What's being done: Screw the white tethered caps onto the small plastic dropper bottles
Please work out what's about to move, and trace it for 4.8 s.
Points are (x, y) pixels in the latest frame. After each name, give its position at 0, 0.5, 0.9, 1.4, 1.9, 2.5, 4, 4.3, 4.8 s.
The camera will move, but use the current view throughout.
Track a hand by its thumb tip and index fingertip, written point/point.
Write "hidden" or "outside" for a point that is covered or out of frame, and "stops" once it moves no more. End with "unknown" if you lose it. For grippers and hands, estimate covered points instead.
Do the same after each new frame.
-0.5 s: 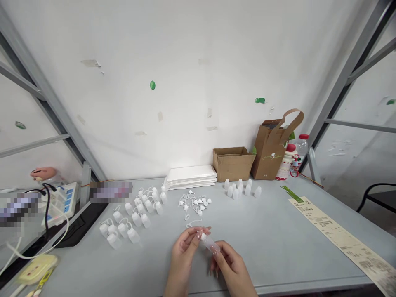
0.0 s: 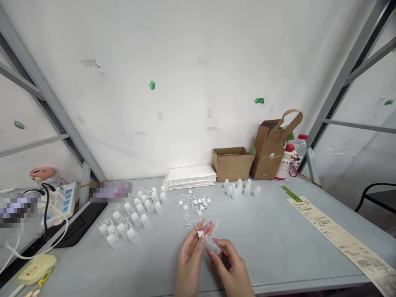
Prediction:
white needle-tip screw cap: (200, 234) (200, 233) (198, 231) (202, 238) (202, 240) (203, 242) (199, 235) (202, 239) (201, 239)
left hand: (204, 234)/(204, 222) (203, 231)/(204, 229) (201, 229)/(202, 228) (207, 239)/(207, 228) (206, 241)/(206, 229) (205, 241)/(205, 231) (197, 229)/(202, 225) (201, 232)/(205, 228) (203, 236)/(207, 235)
right hand: (211, 251)/(208, 246) (210, 251)/(209, 247) (214, 248)/(213, 244) (214, 249)/(213, 244) (214, 250)/(213, 248) (215, 251)/(213, 249) (211, 253)/(212, 256) (209, 254)/(211, 257) (207, 258)/(211, 263)

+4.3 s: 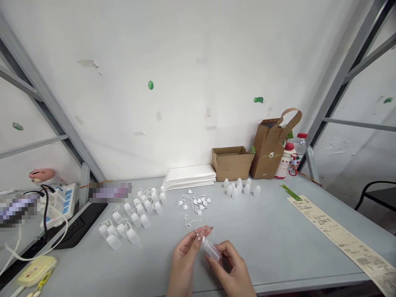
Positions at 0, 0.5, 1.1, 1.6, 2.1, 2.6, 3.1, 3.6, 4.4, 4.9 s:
left hand: (201, 232)/(205, 228) (203, 236)/(207, 235) (200, 234)/(201, 233) (205, 238)/(206, 234) (201, 234)/(202, 232) (203, 236)/(206, 234) (202, 234)/(204, 232) (203, 236)/(208, 237) (201, 238)/(206, 241) (194, 228)/(204, 225)
right hand: (209, 254)/(211, 257) (207, 258)/(211, 263) (210, 250)/(206, 243) (215, 247)/(208, 245) (211, 250)/(208, 244) (212, 250)/(210, 249) (213, 246)/(209, 251) (214, 246)/(209, 262) (211, 254)/(208, 249) (218, 248)/(210, 250)

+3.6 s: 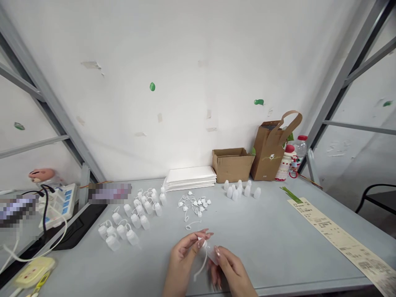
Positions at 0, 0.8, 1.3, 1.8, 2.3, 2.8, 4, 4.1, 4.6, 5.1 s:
white needle-tip screw cap: (202, 241) (200, 242) (207, 242) (198, 248) (201, 244) stops
left hand: (203, 238)/(208, 239) (201, 240)/(206, 243) (195, 230)/(204, 227) (185, 233)/(185, 224) (193, 235)/(196, 234) (194, 235)/(197, 235) (192, 234)/(195, 234) (193, 235)/(196, 235) (195, 234)/(198, 236) (194, 235)/(194, 234)
right hand: (215, 248)/(209, 265) (211, 256)/(208, 251) (218, 251)/(210, 252) (210, 257)/(207, 262) stops

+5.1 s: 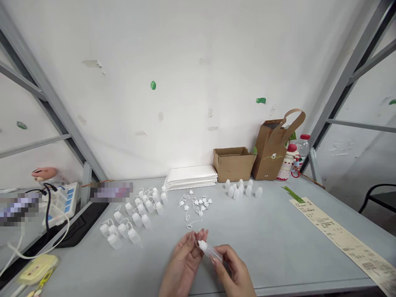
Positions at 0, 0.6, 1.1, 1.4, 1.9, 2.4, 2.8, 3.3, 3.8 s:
small translucent dropper bottle: (211, 252) (211, 252) (211, 252) (212, 252) (218, 241) (189, 219) (158, 220) stops
white needle-tip screw cap: (202, 245) (203, 244) (202, 245) (204, 244) (215, 231) (190, 212) (158, 214) (154, 214) (154, 214)
thin white cap tether: hidden hidden hidden hidden hidden (182, 239) (182, 239) (182, 239) (196, 233)
left hand: (195, 235)/(195, 233) (194, 234)/(193, 232) (195, 232)/(197, 237) (199, 233)/(201, 237) (172, 223)/(187, 212) (161, 234)/(173, 230) (135, 247)/(146, 243) (154, 244)/(165, 241) (191, 236)/(195, 229)
right hand: (214, 257)/(209, 258) (215, 258)/(210, 258) (213, 256)/(211, 262) (214, 255)/(211, 261) (218, 248)/(210, 248) (186, 222)/(189, 225) (157, 222)/(158, 223) (206, 207)/(208, 198) (235, 195)/(238, 192)

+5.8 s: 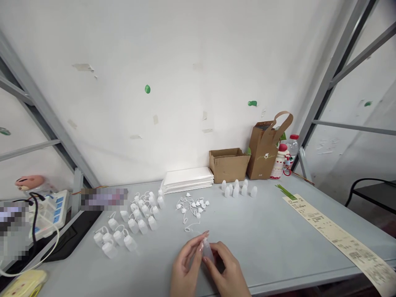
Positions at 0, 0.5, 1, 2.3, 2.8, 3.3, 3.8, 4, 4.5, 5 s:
thin white cap tether: (204, 239) (202, 230) (198, 229) (198, 232) (199, 232) (199, 232) (197, 234) (201, 229) stops

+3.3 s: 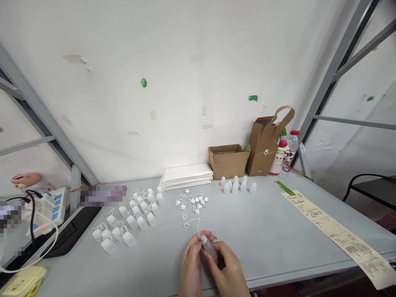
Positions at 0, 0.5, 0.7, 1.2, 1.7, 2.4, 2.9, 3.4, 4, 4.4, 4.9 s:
thin white cap tether: (198, 229) (196, 230) (200, 225) (201, 227) (200, 225) (201, 232) (199, 233) (199, 234) (201, 233) (202, 232) (205, 233)
left hand: (204, 238)/(210, 235) (203, 238)/(210, 234) (203, 237)/(209, 232) (209, 238)/(211, 235) (208, 240)/(207, 228) (210, 237)/(212, 231) (208, 237)/(211, 229) (207, 239)/(209, 227) (207, 242)/(209, 227) (204, 241)/(211, 230) (202, 240)/(209, 231)
right hand: (206, 251)/(205, 254) (206, 251)/(206, 254) (206, 249)/(206, 250) (207, 250)/(206, 250) (207, 247)/(207, 246) (211, 250)/(209, 249) (212, 251)/(209, 250) (211, 252)/(208, 252) (210, 249)/(210, 252) stops

